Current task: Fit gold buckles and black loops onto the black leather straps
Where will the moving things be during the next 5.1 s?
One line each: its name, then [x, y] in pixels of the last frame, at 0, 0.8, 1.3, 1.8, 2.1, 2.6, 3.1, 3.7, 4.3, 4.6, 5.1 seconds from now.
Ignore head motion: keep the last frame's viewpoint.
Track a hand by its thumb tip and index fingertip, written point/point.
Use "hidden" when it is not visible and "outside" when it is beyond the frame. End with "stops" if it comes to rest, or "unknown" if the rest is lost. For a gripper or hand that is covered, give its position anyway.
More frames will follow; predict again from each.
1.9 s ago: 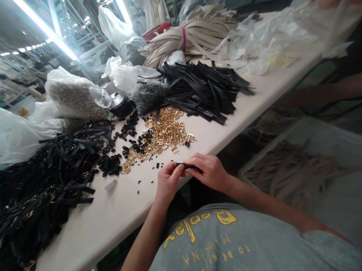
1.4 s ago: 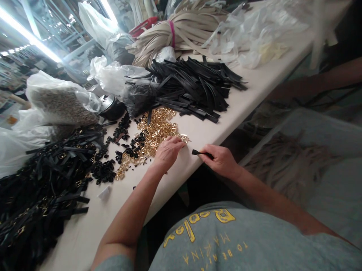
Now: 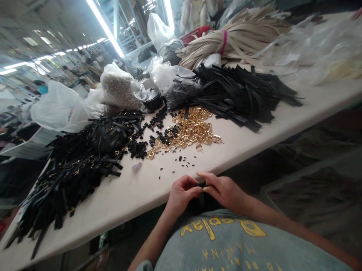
black leather strap: [201, 184] [189, 178] [191, 160] [190, 159] [190, 158] [189, 156] [190, 154] [193, 157] [191, 159] [194, 152] [192, 158]
gold buckle: hidden hidden hidden hidden [158, 146] [169, 154] [184, 160] [185, 161] [184, 158] stops
left hand: [204, 189]/[197, 186] [184, 180]/[184, 181] [162, 146]/[163, 145] [163, 148]/[162, 148] [161, 145]/[160, 147] [166, 150]/[166, 153] [182, 159]/[181, 161] [180, 159]/[183, 163] [185, 165]/[185, 159] [183, 159]/[181, 156] [179, 152]/[177, 152]
right hand: [204, 187]/[197, 179] [195, 180]/[198, 186] [194, 164]/[199, 172] [193, 163]/[197, 170] [193, 163]/[197, 170] [192, 161]/[195, 168] [185, 159]/[187, 162] [188, 163]/[188, 163] [193, 161]/[191, 161] [191, 157]/[193, 158] [191, 159]/[190, 159]

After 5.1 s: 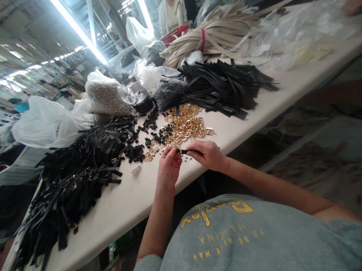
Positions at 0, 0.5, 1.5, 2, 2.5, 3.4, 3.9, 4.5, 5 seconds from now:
black leather strap: [188, 151] [191, 149] [192, 155] [187, 155] [189, 152] [189, 154] [191, 164] [188, 171] [182, 147]
gold buckle: [180, 151] [182, 152] [187, 153] [180, 154] [188, 152] [188, 155] [190, 157] [187, 165] [183, 155]
left hand: [176, 148]/[174, 148] [184, 150]/[179, 144] [186, 153]/[185, 151] [179, 152]/[175, 151] [185, 152]/[183, 151] [186, 153]/[185, 154] [188, 162]/[189, 156] [187, 168]/[188, 166] [182, 157]/[182, 157]
right hand: [188, 153]/[187, 153] [186, 149]/[185, 150] [189, 157]/[197, 162] [193, 156]/[194, 159] [190, 156]/[188, 157] [190, 156]/[191, 159] [192, 161]/[195, 163] [187, 161]/[195, 161] [184, 160]/[185, 157]

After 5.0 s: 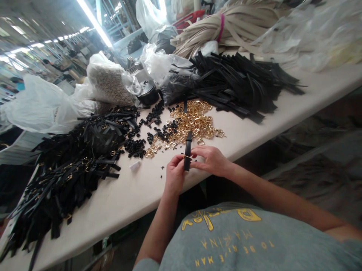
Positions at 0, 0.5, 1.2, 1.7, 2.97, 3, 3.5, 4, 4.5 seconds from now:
black leather strap: [188, 148] [188, 132] [172, 149] [180, 144] [176, 142] [176, 143] [179, 147] [186, 152] [185, 145]
small black loop: hidden hidden hidden [142, 158] hidden hidden [187, 154] [190, 155] [193, 156]
left hand: [187, 159]/[187, 159] [192, 159]/[192, 159] [188, 162]/[188, 163] [143, 159]/[143, 160] [182, 153]/[181, 155] [182, 153]/[181, 155] [190, 159]/[186, 153] [194, 166]/[192, 162] [192, 159]/[191, 154]
right hand: [189, 163]/[190, 158] [189, 154]/[185, 155] [189, 166]/[190, 171] [190, 158]/[193, 163] [189, 156]/[191, 161] [189, 156]/[191, 161] [193, 160]/[196, 164] [195, 165]/[198, 167] [194, 159]/[198, 164]

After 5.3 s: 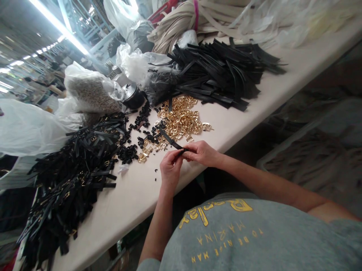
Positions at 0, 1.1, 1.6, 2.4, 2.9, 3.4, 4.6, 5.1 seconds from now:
black leather strap: [173, 142] [167, 155] [165, 165] [166, 161] [149, 167] [44, 212] hidden hidden
gold buckle: hidden [184, 155] [185, 159] [175, 159] [169, 159] hidden hidden hidden
small black loop: [183, 151] [180, 153] [181, 160] [182, 157] [164, 161] hidden hidden hidden
black leather strap: hidden hidden hidden hidden hidden hidden [222, 101] [189, 151]
left hand: [183, 156]/[182, 152] [182, 156]/[178, 152] [180, 161]/[178, 157] [183, 159]/[182, 159] [157, 165]/[160, 163] [55, 200]/[56, 203] [171, 162]/[170, 157] [166, 155]/[166, 147]

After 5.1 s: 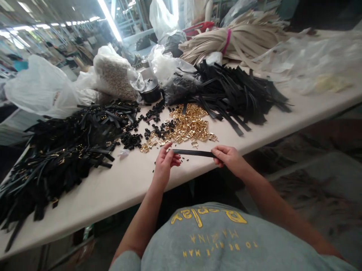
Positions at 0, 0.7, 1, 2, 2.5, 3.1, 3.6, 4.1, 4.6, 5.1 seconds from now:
black leather strap: [193, 153] [189, 161] [191, 162] [191, 159] [189, 156] [191, 154] [191, 155] [184, 155] [185, 160] [196, 164]
small black loop: hidden hidden hidden hidden hidden hidden hidden [169, 154] [174, 159] [177, 165]
left hand: [173, 149]/[172, 144] [179, 158]/[175, 148] [184, 162]/[183, 155] [181, 156]/[182, 162] [163, 161]/[171, 164] [147, 136]/[147, 138] [144, 131]/[145, 130] [166, 153]/[166, 156] [171, 160]/[169, 159] [175, 164]/[173, 163]
right hand: [210, 150]/[213, 158] [186, 163]/[185, 160] [189, 163]/[189, 164] [188, 161]/[186, 157] [189, 156]/[189, 157] [191, 155]/[191, 156] [191, 156]/[191, 156] [184, 156]/[183, 157] [181, 162]/[181, 162] [182, 166]/[184, 168]

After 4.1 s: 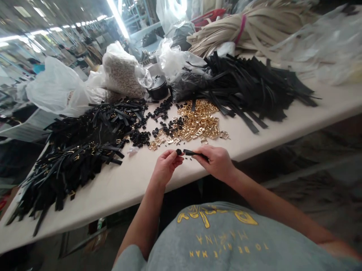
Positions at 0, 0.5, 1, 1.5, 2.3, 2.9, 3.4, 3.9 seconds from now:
black leather strap: [195, 154] [196, 159] [207, 163] [194, 166] [188, 162] stops
small black loop: [179, 152] [184, 158] [187, 163] hidden hidden hidden hidden hidden
left hand: [176, 152]/[175, 154] [181, 159]/[178, 157] [186, 163]/[183, 161] [194, 168]/[189, 165] [190, 162]/[190, 163] [176, 154]/[176, 156] [157, 141]/[157, 141] [158, 143]/[160, 143]
right hand: [194, 155]/[194, 156] [192, 161]/[191, 161] [193, 165]/[194, 167] [195, 163]/[188, 155] [188, 163]/[188, 164] [193, 163]/[196, 169] stops

